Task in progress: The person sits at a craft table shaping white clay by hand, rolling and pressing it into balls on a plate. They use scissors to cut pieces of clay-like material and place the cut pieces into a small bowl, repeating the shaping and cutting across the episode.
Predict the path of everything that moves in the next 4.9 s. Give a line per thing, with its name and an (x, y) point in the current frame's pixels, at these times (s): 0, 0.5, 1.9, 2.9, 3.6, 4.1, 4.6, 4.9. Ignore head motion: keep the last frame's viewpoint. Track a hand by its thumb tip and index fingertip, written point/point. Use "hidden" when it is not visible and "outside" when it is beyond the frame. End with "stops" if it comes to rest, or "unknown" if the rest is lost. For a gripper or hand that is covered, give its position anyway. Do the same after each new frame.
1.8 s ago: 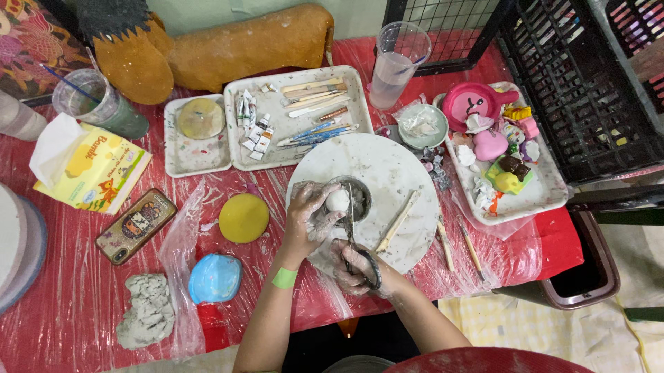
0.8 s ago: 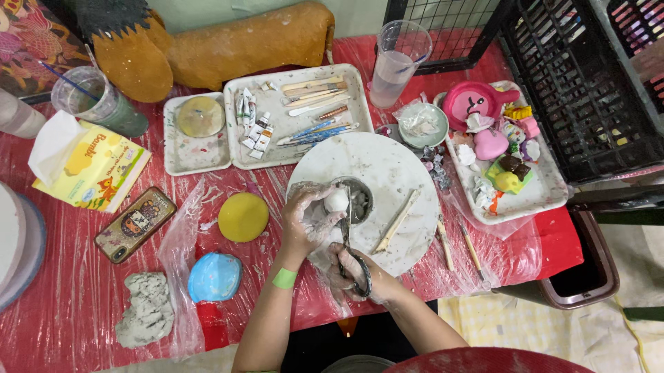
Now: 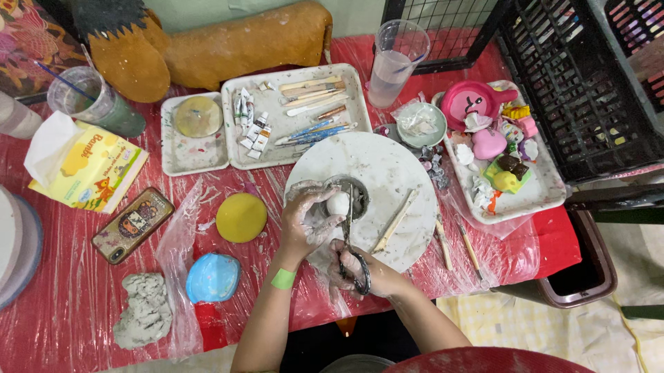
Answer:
small white clay piece: (337, 203) (335, 199) (337, 202) (336, 201) (325, 197) (334, 202) stops
left hand: (342, 217)/(331, 193) (343, 212)/(327, 192) (343, 216)/(333, 189) (338, 213)/(333, 185) (330, 208)/(319, 185) (336, 215)/(329, 189) (335, 209)/(322, 187) (338, 214)/(324, 187)
right hand: (348, 251)/(331, 261) (344, 248)/(333, 264) (350, 249)/(323, 251) (343, 246)/(325, 253) (360, 255)/(323, 261) (345, 260)/(331, 263) (341, 256)/(337, 262) (362, 251)/(333, 259)

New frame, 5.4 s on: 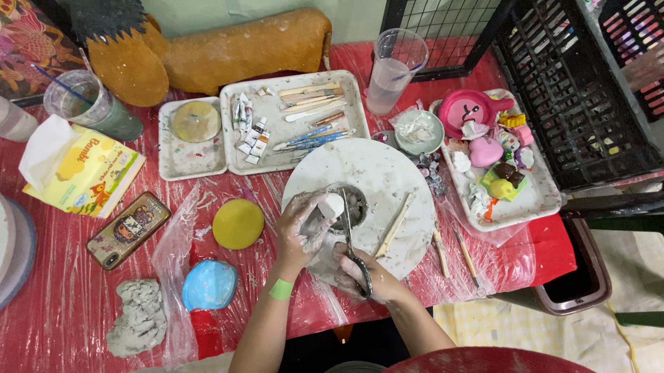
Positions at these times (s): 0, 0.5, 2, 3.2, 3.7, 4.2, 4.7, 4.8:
black-handled scissors: (351, 249) (344, 253) (450, 231) (446, 235) stops
small white clay piece: (331, 206) (329, 210) (295, 214) hidden hidden hidden hidden hidden
small bowl of clay scraps: (349, 205) (349, 205) (349, 205) (318, 210) (310, 210) (307, 209) (307, 210) (312, 213)
left hand: (334, 217)/(325, 194) (329, 221)/(324, 195) (310, 221)/(294, 197) (344, 228)/(297, 188) (338, 226)/(288, 189) stops
right hand: (343, 261)/(333, 258) (345, 261)/(326, 260) (446, 232)/(457, 211) (374, 221)/(379, 194) (353, 225)/(355, 216) (358, 187)/(330, 160) (359, 240)/(347, 229) (359, 243)/(347, 232)

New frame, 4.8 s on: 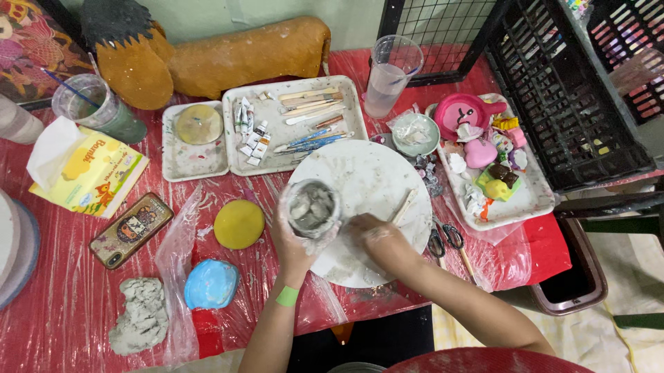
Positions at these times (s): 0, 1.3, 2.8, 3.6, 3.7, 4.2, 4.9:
small white clay piece: hidden (303, 228) (330, 222) (326, 217) (313, 216) (275, 262) (287, 259)
small bowl of clay scraps: (312, 208) (345, 215) stops
left hand: (339, 224)/(288, 188) (310, 240)/(298, 217) (341, 231)/(331, 210) (338, 227)/(313, 204) (323, 224)/(299, 202) (281, 268)/(267, 235) (298, 259)/(286, 238)
right hand: (358, 241)/(346, 230) (341, 236)/(350, 216) (361, 223)/(356, 210) (368, 229)/(370, 223) (369, 235)/(359, 227) (371, 226)/(380, 213) (369, 224)/(373, 205)

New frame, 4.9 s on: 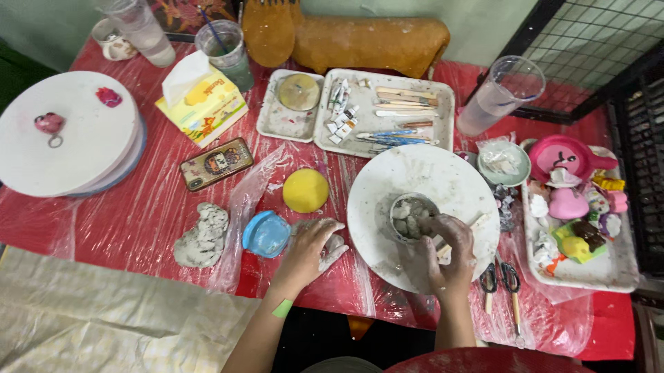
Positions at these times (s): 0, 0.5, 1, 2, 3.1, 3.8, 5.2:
black-handled scissors: (498, 269) (498, 269) hidden hidden (485, 284) (549, 327) (395, 269)
small white clay piece: (333, 245) (337, 234) (337, 234) (333, 240) (373, 221) (388, 216) (394, 219)
large grey clay lump: (203, 236) (203, 236) (204, 218) (200, 245) stops
left hand: (345, 248)/(340, 225) (165, 248)/(161, 231) (196, 216)/(196, 218) (328, 232)/(324, 224) (382, 240)/(391, 212) (396, 229)/(397, 203) (402, 232)/(396, 208)
right hand: (427, 240)/(440, 223) (218, 234)/(216, 193) (209, 206)/(215, 202) (445, 229)/(451, 222) (479, 291)/(505, 270) (568, 364)/(525, 318) (384, 280)/(381, 287)

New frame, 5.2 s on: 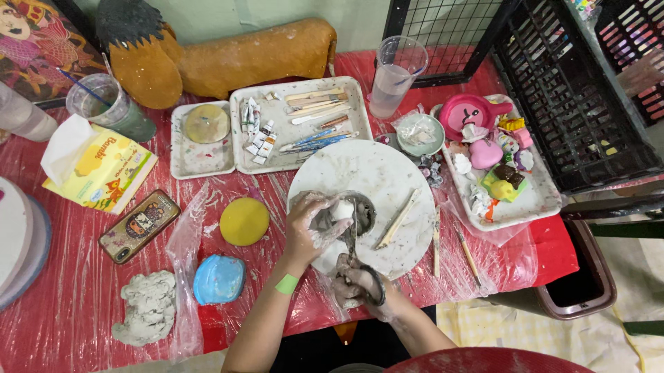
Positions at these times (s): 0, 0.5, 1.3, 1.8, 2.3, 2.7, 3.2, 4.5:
black-handled scissors: (354, 257) (360, 256) (364, 255) (359, 252) (361, 253) (362, 261) (469, 240) (445, 231)
small white clay piece: (342, 209) (340, 207) (349, 212) (349, 215) (349, 212) (339, 207) (315, 200) hidden
left hand: (348, 220)/(334, 200) (347, 219)/(332, 194) (351, 227)/(354, 204) (351, 228)/(348, 201) (350, 225)/(350, 201) (344, 213)/(332, 192) (319, 207)/(310, 185) (331, 234)/(327, 216)
right hand: (346, 271)/(346, 279) (376, 262)/(350, 274) (362, 261)/(357, 277) (371, 258)/(346, 272) (360, 259)/(354, 278) (358, 271)/(343, 271) (463, 262)/(475, 235) (452, 205)/(452, 198)

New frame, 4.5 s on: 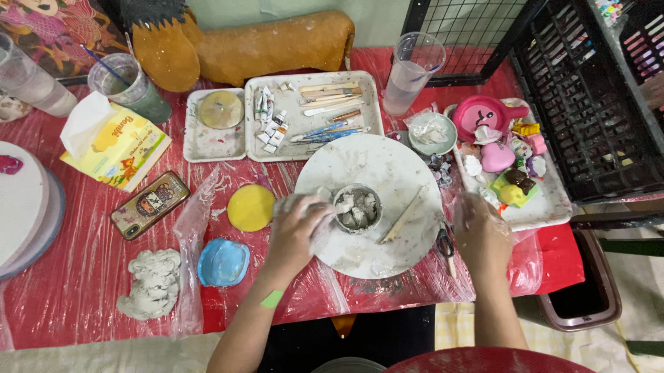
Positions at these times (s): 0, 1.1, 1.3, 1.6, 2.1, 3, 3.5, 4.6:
small white clay piece: hidden hidden hidden (331, 230) (330, 237) (348, 225) (340, 213) (348, 214)
small bowl of clay scraps: (357, 208) (370, 217) (355, 185) (359, 175) stops
flat wooden sculpting knife: (403, 216) (403, 216) (403, 216) (404, 193) (411, 192) stops
thin wooden metal-tipped tool: (487, 252) (487, 252) (487, 252) (487, 252) (462, 244) (421, 230) (369, 202) (363, 197)
left hand: (335, 227)/(332, 210) (378, 245)/(355, 187) (361, 219)/(339, 162) (362, 207)/(339, 138) (332, 250)/(329, 227) (356, 238)/(346, 214) (340, 225)/(338, 205) (342, 226)/(342, 207)
right hand: (458, 207)/(458, 200) (431, 212)/(429, 204) (428, 218)/(431, 207) (413, 207)/(396, 188) (483, 244)/(488, 236) (416, 261)/(413, 238) (378, 247)/(368, 228) (381, 248)/(373, 230)

